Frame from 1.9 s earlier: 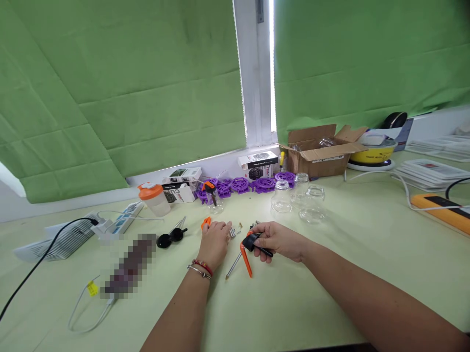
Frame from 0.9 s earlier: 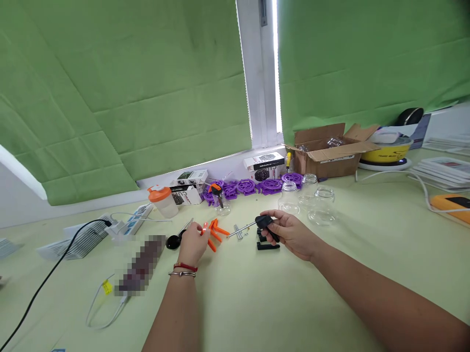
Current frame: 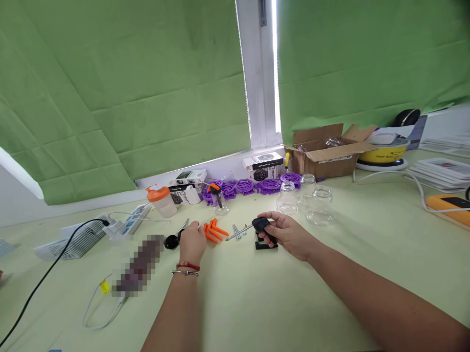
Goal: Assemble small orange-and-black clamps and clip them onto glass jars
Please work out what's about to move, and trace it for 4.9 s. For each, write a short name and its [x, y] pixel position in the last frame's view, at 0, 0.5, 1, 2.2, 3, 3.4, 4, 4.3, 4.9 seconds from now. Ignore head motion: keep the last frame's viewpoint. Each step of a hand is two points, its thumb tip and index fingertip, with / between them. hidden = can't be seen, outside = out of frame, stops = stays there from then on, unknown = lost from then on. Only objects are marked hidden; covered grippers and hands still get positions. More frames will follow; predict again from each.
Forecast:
black sprayer head with metal spout: [260, 225] [263, 216] [260, 223] [263, 223] [281, 203] [280, 203] [281, 203] [279, 204] [244, 235]
small brass nozzle tip: [227, 240] [229, 228] [223, 229] [228, 229] [243, 221] stops
left hand: [203, 227]/[205, 232] [231, 229]/[230, 228] [224, 228]/[228, 232] [229, 225]/[228, 236] [242, 222]/[243, 223] [240, 219]/[245, 219] [244, 221]/[247, 222] [242, 218]/[245, 216] [258, 239]/[248, 230]
right hand: [262, 225]/[259, 218] [267, 218]/[265, 214] [265, 219]/[261, 223] [265, 221]/[262, 219] [280, 205]/[279, 200] [278, 206]/[278, 201] [278, 206]/[277, 201] [277, 207]/[276, 201] [260, 247]/[245, 230]

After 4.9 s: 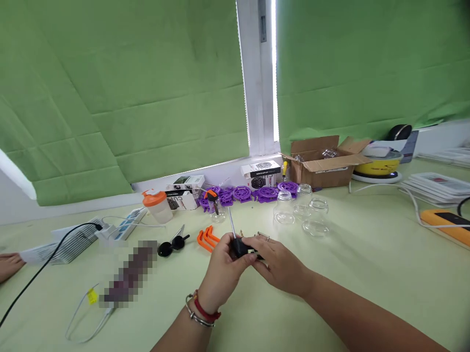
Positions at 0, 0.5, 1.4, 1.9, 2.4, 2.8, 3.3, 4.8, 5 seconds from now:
black sprayer head with metal spout: [239, 248] [173, 269] [167, 261] stops
black sprayer head with orange trigger: [211, 196] [211, 196] [212, 196] [214, 222] [223, 241] [220, 244] stops
clear glass jar: [217, 212] [217, 212] [218, 213] [244, 222] [250, 240] [249, 242] [250, 237] [354, 227] [348, 225]
black plastic pump tube: hidden hidden hidden [241, 222] [245, 242] [244, 241] [244, 240] [240, 246] [241, 246]
left hand: [253, 251]/[244, 241] [182, 275]/[184, 263] [222, 199]/[213, 187] [231, 225]/[216, 214] [223, 230]/[223, 225] [214, 231]/[220, 227] [216, 232]/[214, 223] [213, 230]/[218, 236] unknown
right hand: [254, 258]/[240, 241] [254, 260]/[238, 245] [253, 267]/[245, 264] [271, 217]/[258, 220] [256, 237]/[254, 227] [254, 266]/[247, 229] [261, 241]/[254, 216] [356, 239]/[366, 232] [345, 236]/[359, 230]

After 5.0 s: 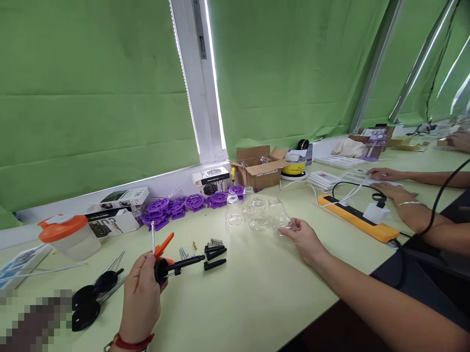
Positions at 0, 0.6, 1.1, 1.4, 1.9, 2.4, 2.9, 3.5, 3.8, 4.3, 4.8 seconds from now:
black sprayer head with orange trigger: [162, 270] [164, 269] [171, 273] [178, 283] [175, 292] [167, 293] [167, 292] [158, 290] [145, 275] [149, 272] [171, 265]
clear glass jar: [281, 217] [270, 205] stops
black plastic pump tube: [191, 262] [192, 261] [206, 267] [203, 305] [188, 335] [177, 336] [178, 336] [174, 322] [173, 279] [178, 274] [194, 257]
small brass nozzle tip: [154, 224] [155, 223] [165, 222] [200, 233] [207, 252] [203, 252] [206, 252] [206, 240] [197, 245] [194, 246] [193, 247]
right hand: [279, 227]/[288, 220] [272, 218]/[278, 205] [209, 238]/[208, 226] [198, 237]/[200, 247] [200, 246]/[212, 254] [198, 244]/[204, 249] [200, 244]/[208, 252] [202, 241]/[206, 240] [201, 244]/[199, 245] [196, 238]/[194, 243] [196, 249]/[203, 265]

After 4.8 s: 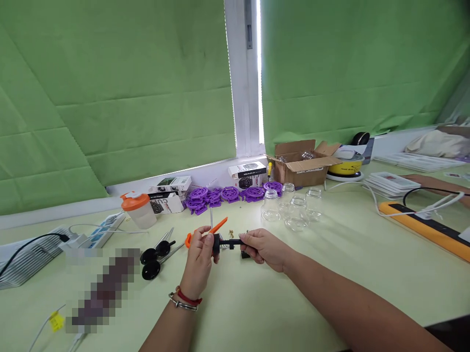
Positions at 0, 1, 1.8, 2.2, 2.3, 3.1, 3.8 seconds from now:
black sprayer head with orange trigger: [216, 243] [221, 233] [221, 233] [220, 234] [221, 235] [223, 240] [223, 240]
black plastic pump tube: [236, 242] [237, 252] [237, 252] [233, 251] stops
left hand: [214, 234]/[213, 231] [244, 259]/[217, 224] [246, 260]/[220, 226] [242, 256]/[223, 230] [241, 257]/[224, 231] [237, 262]/[225, 238] [238, 262]/[225, 243]
right hand: [238, 234]/[244, 250] [236, 243]/[243, 267] [236, 245]/[238, 266] [239, 252]/[229, 247] [241, 251]/[230, 247] [241, 250]/[230, 252] [240, 249]/[230, 252]

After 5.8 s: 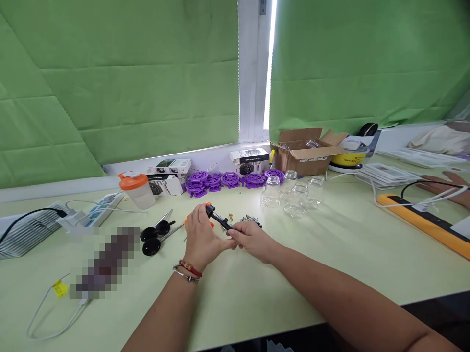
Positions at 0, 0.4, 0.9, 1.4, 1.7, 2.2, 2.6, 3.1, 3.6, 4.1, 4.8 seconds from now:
black sprayer head with orange trigger: [209, 210] [206, 226] [203, 235] stops
black plastic pump tube: [226, 226] [245, 223] [249, 224] [239, 236] [245, 233] [246, 225] [252, 242] stops
left hand: [230, 236]/[211, 205] [213, 226]/[207, 226] [233, 225]/[232, 225] [235, 227]/[242, 232] [238, 229]/[242, 231] [240, 232]/[242, 232] [237, 231]/[240, 229] [239, 228]/[239, 226] [245, 230]/[247, 224] [238, 224]/[235, 222] [239, 226]/[238, 225]
right hand: [229, 232]/[232, 244] [248, 229]/[248, 231] [255, 229]/[254, 229] [242, 232]/[242, 235] [242, 223]/[245, 227] [247, 213]/[251, 220] [257, 244]/[263, 236] [251, 239]/[257, 238] [242, 226]/[243, 232] [251, 211]/[252, 213] [245, 219]/[243, 220]

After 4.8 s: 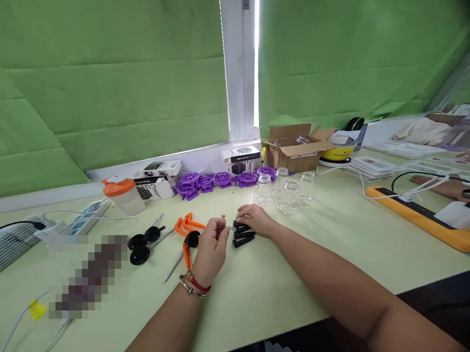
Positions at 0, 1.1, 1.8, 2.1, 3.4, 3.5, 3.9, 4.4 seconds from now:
black sprayer head with orange trigger: [192, 240] [192, 240] [216, 234] [216, 232] [184, 229] [174, 219] [188, 225] [194, 230]
small metal spring: [232, 228] [243, 218] stops
left hand: [230, 228]/[229, 227] [192, 230]/[184, 241] [217, 243]/[217, 239] [217, 239]/[218, 233] [189, 236]/[193, 222] [183, 222]/[183, 215] [199, 231]/[199, 220] [202, 239]/[204, 224]
right hand: [237, 220]/[235, 220] [248, 214]/[248, 221] [230, 237]/[228, 243] [228, 239]/[227, 240] [220, 221]/[221, 225] [216, 228]/[216, 231] [202, 214]/[203, 227] [203, 229]/[205, 230]

